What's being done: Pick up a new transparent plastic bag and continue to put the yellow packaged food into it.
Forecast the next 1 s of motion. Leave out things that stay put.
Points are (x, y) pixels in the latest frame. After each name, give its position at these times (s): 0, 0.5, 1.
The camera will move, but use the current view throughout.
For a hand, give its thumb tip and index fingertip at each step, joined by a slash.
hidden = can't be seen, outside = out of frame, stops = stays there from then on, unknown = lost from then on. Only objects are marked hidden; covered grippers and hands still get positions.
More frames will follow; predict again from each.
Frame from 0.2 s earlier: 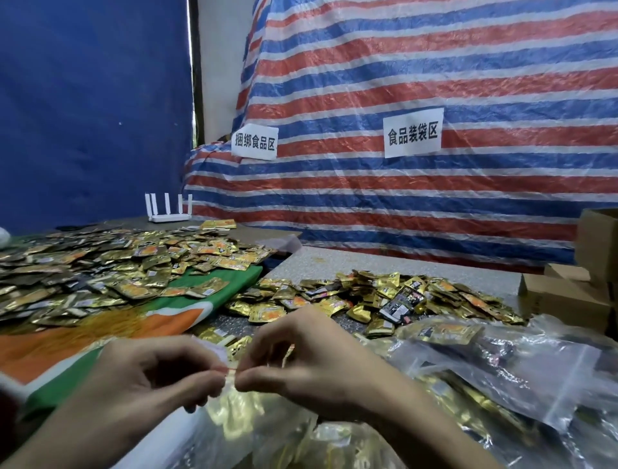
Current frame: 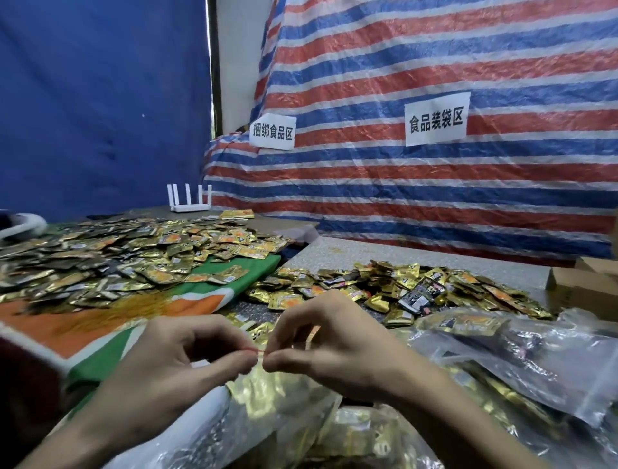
transparent zip bag with yellow food packets: (299, 421) (310, 420) (332, 420)
left hand: (256, 366)/(258, 359) (239, 332)/(240, 337) (234, 316)/(234, 318)
right hand: (263, 359)/(269, 359) (305, 344)/(306, 344) (355, 347)/(355, 349)

